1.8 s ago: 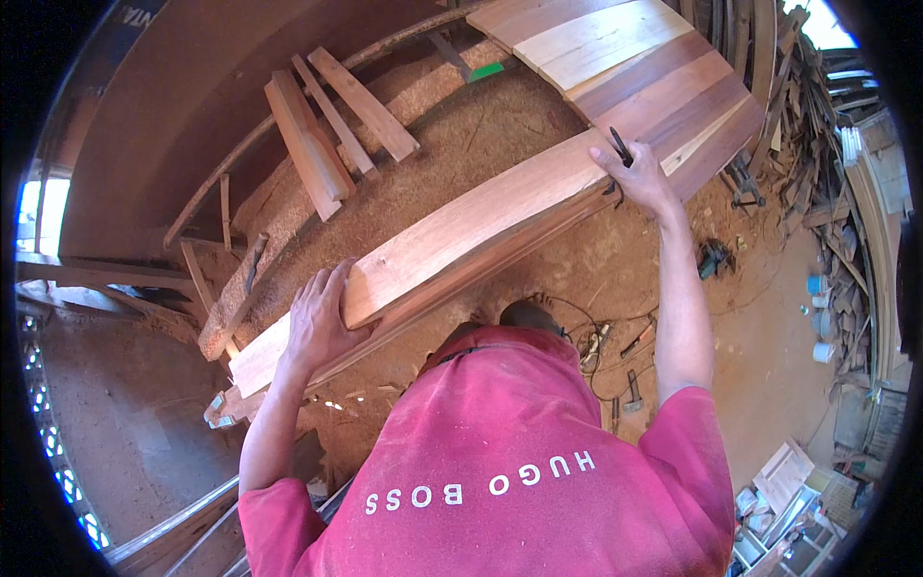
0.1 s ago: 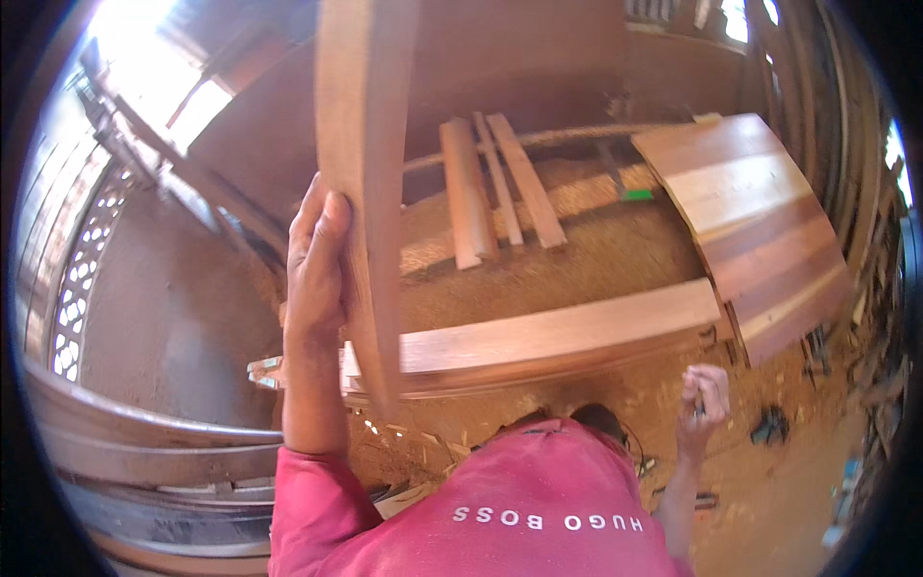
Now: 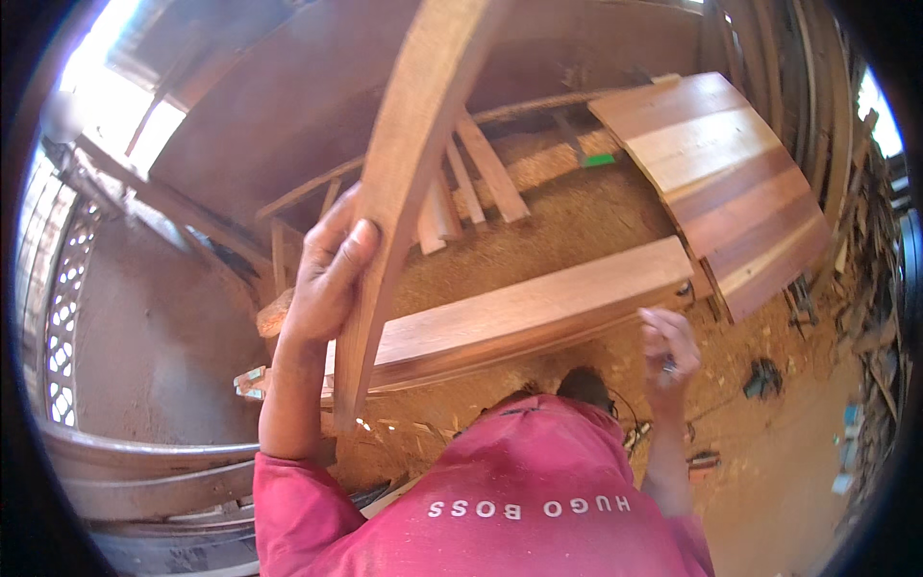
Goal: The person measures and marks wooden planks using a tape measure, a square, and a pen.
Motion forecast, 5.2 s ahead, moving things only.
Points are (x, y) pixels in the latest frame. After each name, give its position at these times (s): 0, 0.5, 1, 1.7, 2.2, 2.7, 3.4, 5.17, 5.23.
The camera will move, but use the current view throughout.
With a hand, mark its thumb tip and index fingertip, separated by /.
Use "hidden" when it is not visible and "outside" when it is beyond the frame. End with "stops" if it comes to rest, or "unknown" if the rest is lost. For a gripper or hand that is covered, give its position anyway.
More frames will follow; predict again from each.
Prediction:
long light wooden plank: (401, 166) (536, 269) (558, 282) (554, 291) (549, 290) (523, 302) (489, 310) (495, 327) (495, 325)
black pen: (668, 369) (718, 310) (691, 284) (694, 277) (699, 281) (703, 268) (724, 270) (713, 284) (714, 284)
left hand: (367, 226)/(385, 189) (476, 328)/(479, 275) (479, 343)/(486, 276) (470, 347)/(473, 283) (473, 344)/(478, 282) (476, 346)/(477, 281) (355, 389)/(328, 377) (341, 389)/(330, 381) (339, 392)/(328, 383)
right hand: (643, 329)/(644, 319) (699, 288)/(705, 274) (680, 286)/(688, 267) (678, 281)/(684, 277) (687, 278)/(689, 273) (683, 278)/(686, 263) (698, 281)/(701, 261) (692, 284)/(695, 281) (689, 284)/(691, 282)

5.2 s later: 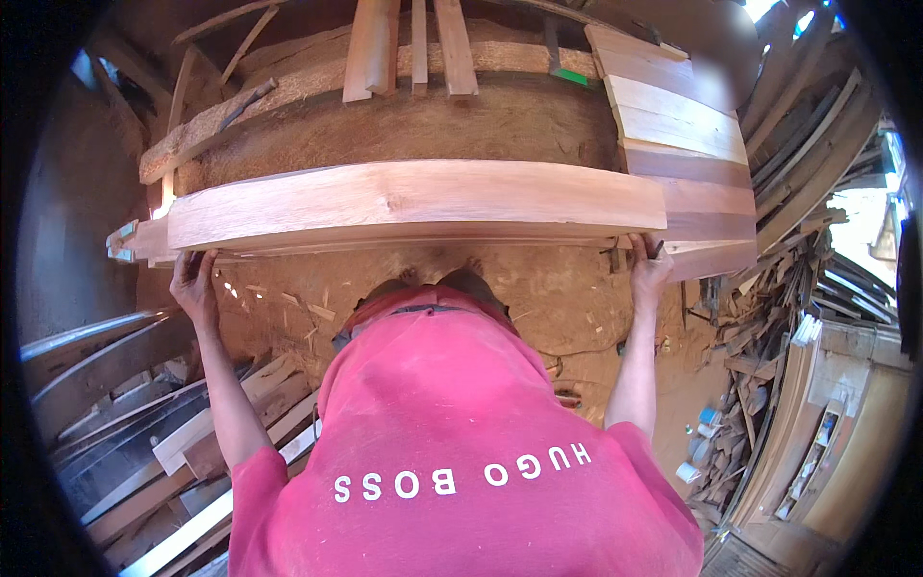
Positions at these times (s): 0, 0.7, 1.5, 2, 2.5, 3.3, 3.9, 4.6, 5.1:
long light wooden plank: (415, 199) (425, 196) (420, 193) (402, 199) (402, 195) (404, 200) (524, 193) (529, 197) (507, 203)
black pen: (658, 248) (655, 248) (661, 244) (677, 249) (677, 255) (659, 255) (621, 244) (575, 100) (627, 134)
left hand: (209, 252)/(198, 239) (206, 252)/(198, 240) (195, 253)/(187, 250) (204, 250)/(190, 234) (204, 249)/(190, 234) (170, 266)/(160, 254) (358, 135)/(350, 76) (485, 194)/(417, 159) (492, 209)/(419, 194)
right hand: (633, 235)/(634, 235) (634, 235)/(638, 234) (642, 234)/(646, 230) (659, 236)/(656, 229) (661, 239)/(664, 226) (649, 243)/(654, 235) (628, 249)/(622, 254) (577, 108)/(580, 99) (564, 84)/(565, 76)

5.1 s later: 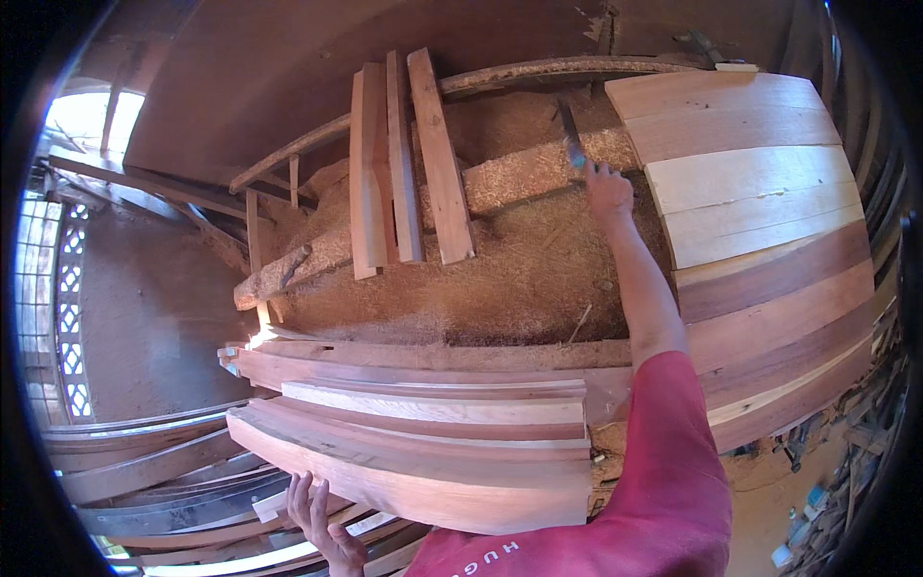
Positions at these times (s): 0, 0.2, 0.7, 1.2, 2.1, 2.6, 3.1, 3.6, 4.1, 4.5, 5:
black pen: (651, 291) (676, 338) (732, 499) (564, 565) (635, 565) (632, 563) (702, 505) (633, 484) (685, 555) (644, 559) (634, 527)
steel try square with green handle: (573, 140) (599, 118) (770, 439) (556, 555) (566, 508) (564, 502) (561, 500) (554, 508) (558, 501) stops
left hand: (333, 527)/(323, 483) (314, 519)/(309, 471) (422, 528)/(435, 478) (511, 570)/(561, 542) (508, 537)/(565, 525) (507, 539)/(564, 527) (508, 538)/(563, 529) (500, 543)/(545, 535) (504, 539)/(553, 531) (509, 537)/(560, 527) (510, 542)/(561, 527)
right hand: (591, 184)/(591, 171) (624, 155)/(637, 149) (730, 474)/(757, 445) (534, 545)/(560, 531) (650, 566)/(670, 543) outside/(685, 524) (680, 501)/(716, 493) (594, 501)/(653, 473) (688, 532)/(697, 518) (629, 538)/(633, 524) (606, 506)/(614, 499)

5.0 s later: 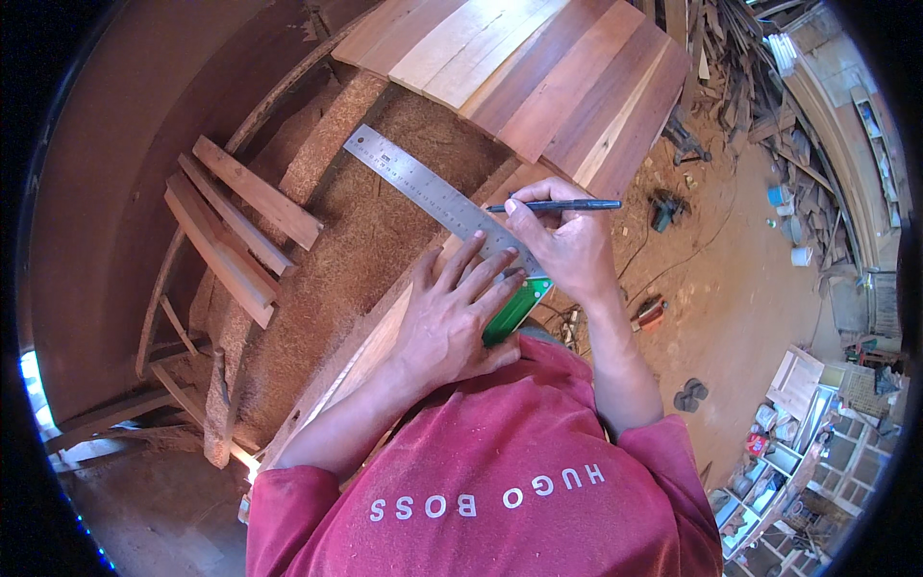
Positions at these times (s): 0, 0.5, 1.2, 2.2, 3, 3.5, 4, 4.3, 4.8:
black pen: (557, 205) (552, 200) (577, 232) (615, 260) (618, 228) (530, 231) (497, 209) (567, 164) (552, 278)
steel try square with green handle: (454, 211) (451, 210) (453, 210) (457, 211) (569, 172) (489, 220) (482, 214) stops
black tape measure with yellow tape: (525, 201) (525, 201) (525, 201) (525, 201) (525, 201) (525, 201) (526, 192) (577, 172) (538, 307)
left hand: (512, 344)/(520, 275) (506, 338)/(516, 280) (512, 345)/(515, 277) (505, 342)/(517, 280) (526, 350)/(515, 264) (500, 332)/(482, 255) (496, 326)/(483, 259) (487, 311)/(475, 251) (536, 371)/(514, 285)
right hand: (511, 207)/(517, 204) (504, 203)/(512, 201) (535, 228)/(542, 228) (573, 255)/(578, 250) (597, 227)/(596, 218) (515, 241)/(520, 241) (512, 207)/(510, 201) (536, 202)/(547, 178) (507, 360)/(503, 285)

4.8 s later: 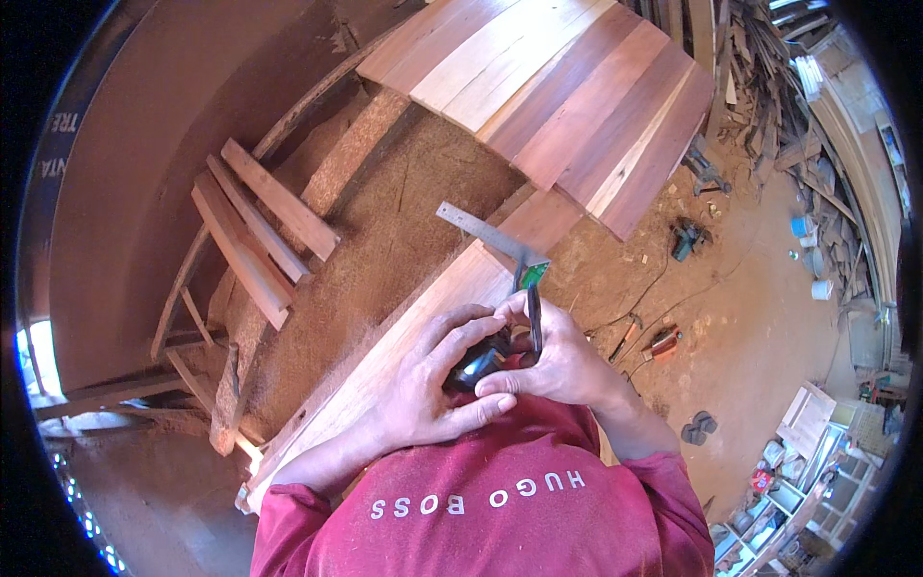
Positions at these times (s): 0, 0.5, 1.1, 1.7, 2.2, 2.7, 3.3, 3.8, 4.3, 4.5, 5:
black pen: (535, 317) (560, 179) (677, 111) (686, 81) (499, 266) (500, 270) (502, 270) (494, 252) (520, 192) (522, 180) (518, 189)
black tape measure with yellow tape: (480, 361) (342, 411) (313, 406) (321, 360) (338, 433) stops
left hand: (510, 405)/(497, 322) (375, 433)/(376, 395) (350, 429)/(344, 434) (352, 429)/(344, 436) (353, 426)/(341, 438) stops
right hand: (482, 392)/(489, 320) (533, 218)/(537, 214) (658, 116)/(653, 115) (665, 93)/(680, 91) (515, 267)/(520, 255) (526, 260)/(521, 255) (529, 261)/(521, 255) (515, 254)/(516, 247) (491, 195)/(479, 245) (489, 179)/(478, 227) (480, 196)/(480, 237)

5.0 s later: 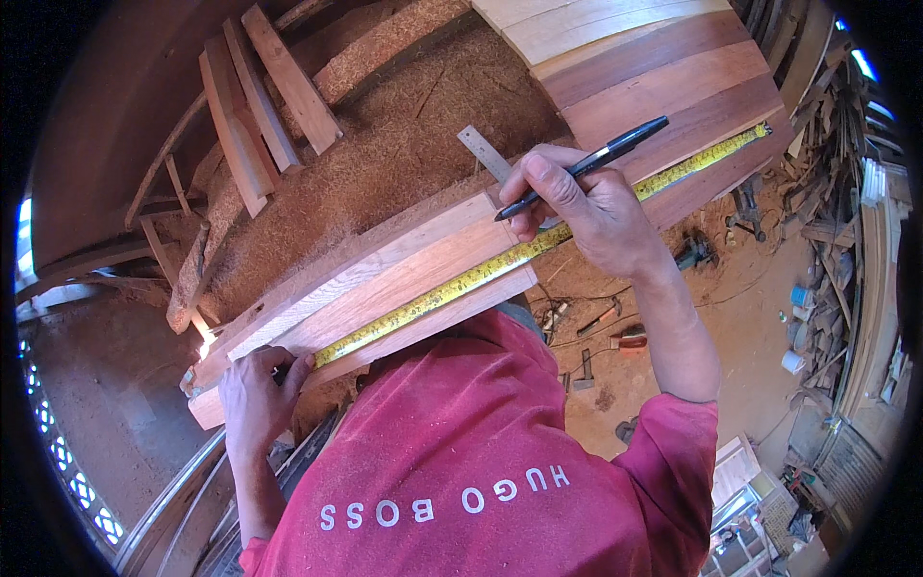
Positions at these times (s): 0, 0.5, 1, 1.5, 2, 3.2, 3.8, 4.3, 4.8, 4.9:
black pen: (583, 167) (581, 168) (579, 169) (579, 169) (594, 180) (603, 161) (602, 166) (539, 224) (547, 217) (548, 217)
right hand: (533, 159)/(511, 203) (528, 163)/(511, 206) (521, 168)/(513, 209) (521, 168)/(513, 209) (508, 228)/(509, 217) (514, 199)/(513, 188) (513, 206)/(511, 194) (482, 280)/(480, 266) (496, 272)/(490, 258) (495, 272)/(491, 258)

